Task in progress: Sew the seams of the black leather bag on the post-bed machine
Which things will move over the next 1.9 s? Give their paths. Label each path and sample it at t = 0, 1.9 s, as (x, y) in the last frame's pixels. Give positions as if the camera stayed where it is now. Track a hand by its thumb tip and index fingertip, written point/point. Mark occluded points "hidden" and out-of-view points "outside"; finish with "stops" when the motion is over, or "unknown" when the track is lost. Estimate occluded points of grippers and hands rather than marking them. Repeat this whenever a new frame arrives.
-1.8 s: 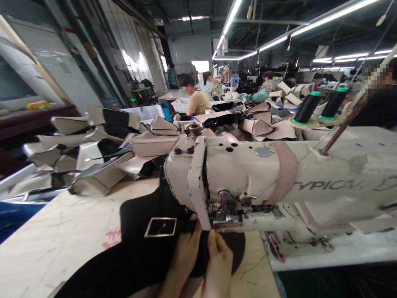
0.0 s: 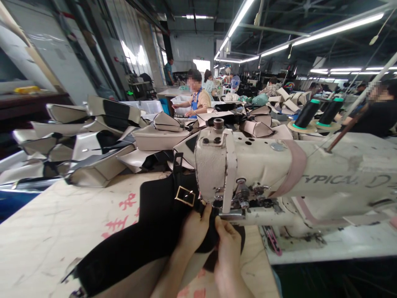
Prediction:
right hand: (217, 218)/(213, 225) (351, 243)/(355, 224)

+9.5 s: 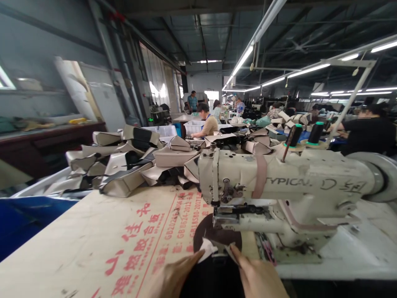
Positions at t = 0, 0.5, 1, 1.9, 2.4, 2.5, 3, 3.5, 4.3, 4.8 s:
black and beige leather bag: (216, 275) (217, 268) (215, 271) (210, 269) (211, 271) (209, 274) (211, 268) (216, 270) (207, 278) (212, 272)
left hand: (194, 273)/(207, 257) (206, 213)/(206, 214) (201, 271)/(208, 248) (198, 253)/(210, 244) (182, 215)/(185, 227) (177, 221)/(177, 221) (201, 261)/(212, 248) (213, 243)/(207, 256) (208, 239)/(209, 241) (199, 252)/(218, 242)
right hand: (246, 272)/(230, 247) (243, 272)/(230, 247) (230, 253)/(221, 239) (222, 250)/(213, 247) (221, 249)/(216, 247) (222, 249)/(216, 248) (222, 251)/(214, 244) (222, 254)/(224, 260) (221, 250)/(215, 250) (223, 248)/(215, 245)

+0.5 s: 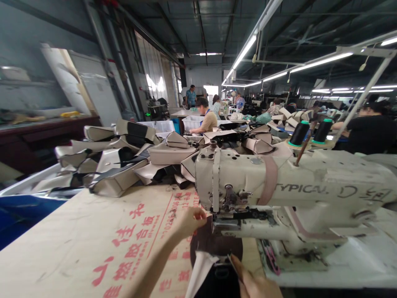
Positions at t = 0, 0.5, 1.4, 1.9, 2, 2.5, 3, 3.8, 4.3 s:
black and beige leather bag: (216, 280) (214, 289) (209, 287) (209, 289) (207, 292) (209, 286) (215, 289) outside (211, 291)
left hand: (204, 216)/(204, 218) (197, 289)/(205, 261) (195, 266)/(208, 255) (176, 224)/(180, 236) (170, 230)/(170, 229) (198, 275)/(210, 260) (211, 256)/(204, 271) (206, 250)/(207, 252) (196, 265)/(217, 254)
right hand: (244, 284)/(230, 256) (231, 267)/(220, 249) (222, 263)/(212, 259) (221, 262)/(215, 259) (222, 262)/(215, 260) (222, 265)/(213, 256) (222, 268)/(224, 275) (221, 263)/(214, 264) (223, 260)/(214, 257)

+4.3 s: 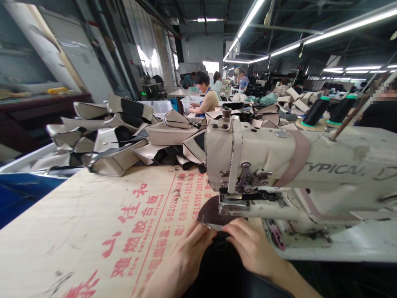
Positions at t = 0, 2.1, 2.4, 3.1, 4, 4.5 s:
black and beige leather bag: (220, 269) (163, 239) (167, 245) (170, 230) (168, 231) (169, 235)
left hand: (203, 244)/(225, 233) (216, 223)/(219, 225) (227, 200)/(212, 197) (217, 197)/(211, 204) (217, 197)/(213, 197) (216, 197)/(213, 197)

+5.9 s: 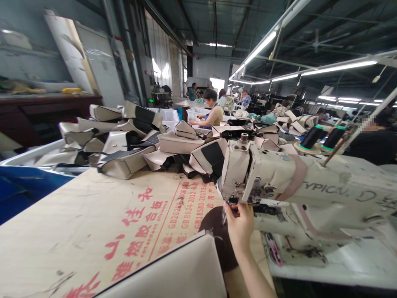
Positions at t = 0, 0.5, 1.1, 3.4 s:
black and beige leather bag: (162, 257) (176, 274) (148, 249) (153, 249)
right hand: (228, 203)/(231, 207) (236, 221)/(234, 227) (228, 222)/(228, 228) unknown

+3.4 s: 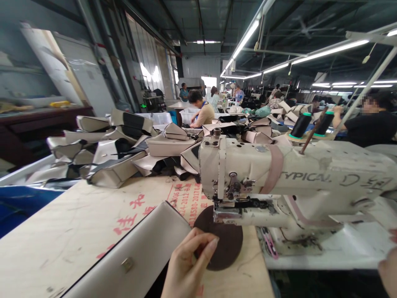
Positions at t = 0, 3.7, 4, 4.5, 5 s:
pink thread snips: (270, 245) (220, 246) (220, 245) (225, 231) (223, 231)
left hand: (215, 244)/(219, 247) (202, 248)/(207, 253) (205, 250)/(209, 251) (208, 234)/(213, 233) (208, 233)/(213, 231)

